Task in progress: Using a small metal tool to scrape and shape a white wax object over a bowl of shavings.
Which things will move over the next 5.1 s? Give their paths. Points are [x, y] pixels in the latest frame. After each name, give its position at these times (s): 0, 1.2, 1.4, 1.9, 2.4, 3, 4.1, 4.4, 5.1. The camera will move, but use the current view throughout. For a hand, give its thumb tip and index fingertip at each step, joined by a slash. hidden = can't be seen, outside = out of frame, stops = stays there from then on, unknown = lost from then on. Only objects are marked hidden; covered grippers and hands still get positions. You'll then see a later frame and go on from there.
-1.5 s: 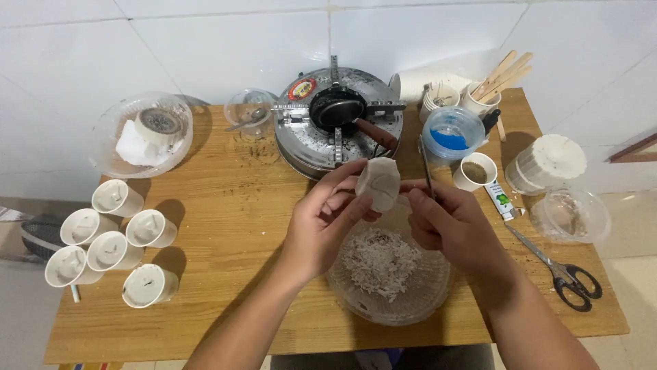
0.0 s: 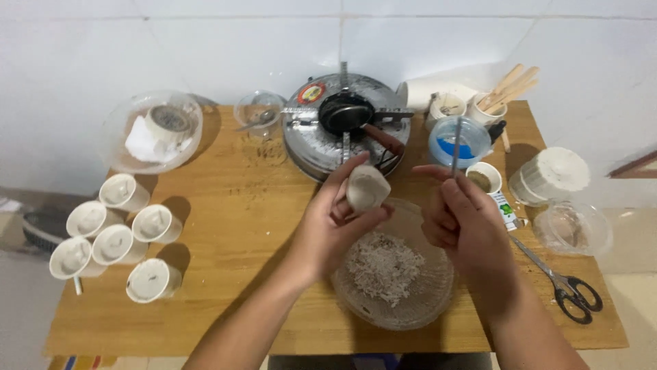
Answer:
white wax candle piece: [366, 189] [352, 179] [353, 179] [355, 181] [359, 185] [359, 203] [373, 200] [385, 207] [389, 218]
slim metal utility knife: [456, 170] [441, 165] [442, 165] [444, 165] [476, 199] [502, 200] [470, 238] [479, 242] [486, 245]
left hand: [385, 215]/[367, 157] [337, 179]/[349, 146] [336, 179]/[348, 148] [338, 180]/[350, 149] [345, 185]/[356, 157] [352, 189]/[355, 180] [375, 206]/[362, 194] [389, 222]/[390, 185] [391, 226]/[399, 200]
right hand: [445, 180]/[416, 170] [447, 185]/[446, 149] [448, 184]/[445, 149] [448, 187]/[445, 150] [461, 197]/[453, 187] [502, 202]/[491, 191] [437, 224]/[430, 207] [434, 220]/[433, 204] [426, 226]/[421, 216]

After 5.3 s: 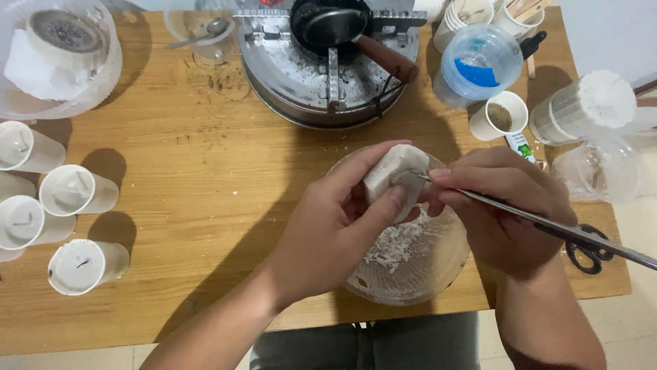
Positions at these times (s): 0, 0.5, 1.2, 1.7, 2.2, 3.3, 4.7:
slim metal utility knife: [534, 219] [529, 226] [534, 235] [539, 238] [539, 239] [539, 244] [527, 252]
left hand: [403, 192]/[414, 153] [397, 191]/[406, 155] [409, 208]/[417, 153] [409, 208]/[418, 160] [413, 205]/[423, 160] [414, 204]/[421, 159] [411, 200]/[417, 154]
right hand: [445, 192]/[441, 176] [446, 192]/[441, 178] [448, 197]/[444, 183] [449, 198]/[446, 182] [452, 199]/[449, 182] [460, 198]/[458, 185] [455, 202]/[455, 185]

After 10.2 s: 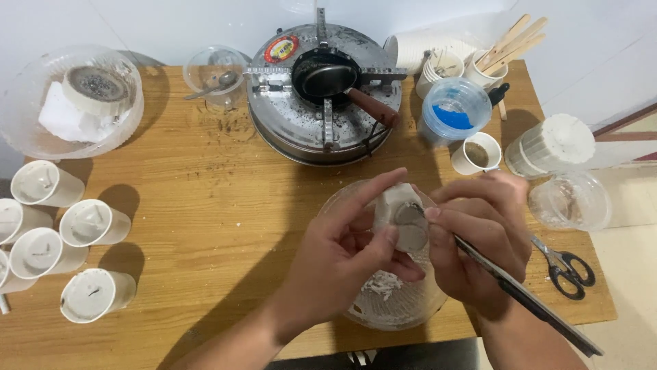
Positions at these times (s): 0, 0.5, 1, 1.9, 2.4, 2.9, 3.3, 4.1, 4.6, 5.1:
white wax candle piece: [401, 216] [400, 213] [402, 214] [402, 215] [402, 215] [402, 215] [404, 214] [403, 209] [383, 209] [374, 214]
slim metal utility knife: [500, 275] [492, 279] [491, 280] [486, 282] [484, 283] [481, 285] [478, 289] [494, 290] [514, 250] [510, 240]
left hand: [396, 233]/[406, 177] [398, 230]/[405, 179] [400, 231]/[404, 181] [399, 233]/[404, 182] [400, 232]/[404, 183] [403, 239]/[405, 183] [404, 242]/[406, 186] [399, 228]/[395, 177] [390, 216]/[389, 176] [360, 192]/[379, 175]
right hand: [437, 223]/[435, 219] [434, 226]/[434, 216] [436, 230]/[435, 217] [435, 234]/[434, 219] [434, 229]/[436, 221] [434, 230]/[437, 224] [436, 224]/[440, 224] [456, 236]/[457, 226] [482, 200]/[484, 198] [464, 192]/[462, 188]

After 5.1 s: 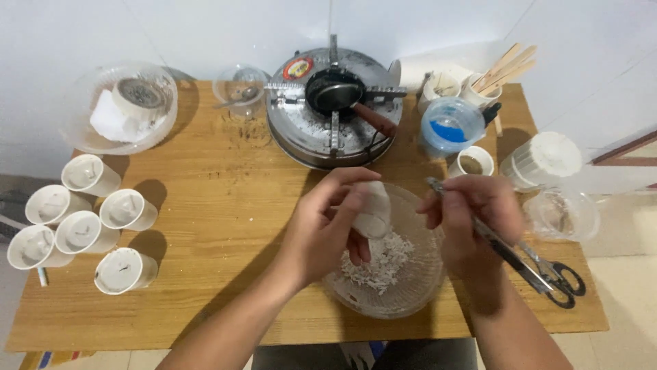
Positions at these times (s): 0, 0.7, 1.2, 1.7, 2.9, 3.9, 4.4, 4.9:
white wax candle piece: [371, 209] [378, 184] [379, 202] [378, 201] [381, 203] stops
slim metal utility knife: [488, 234] [490, 224] [467, 251] [457, 254] [456, 258] [450, 256] stops
left hand: [359, 189]/[376, 176] [361, 196]/[371, 147] [372, 219]/[385, 169] [371, 222]/[382, 171] [378, 225]/[386, 175] stops
right hand: [449, 192]/[447, 188] [441, 188]/[445, 175] [422, 212]/[420, 207] [416, 211]/[420, 204] [417, 214]/[419, 206] [412, 215]/[412, 208] stops

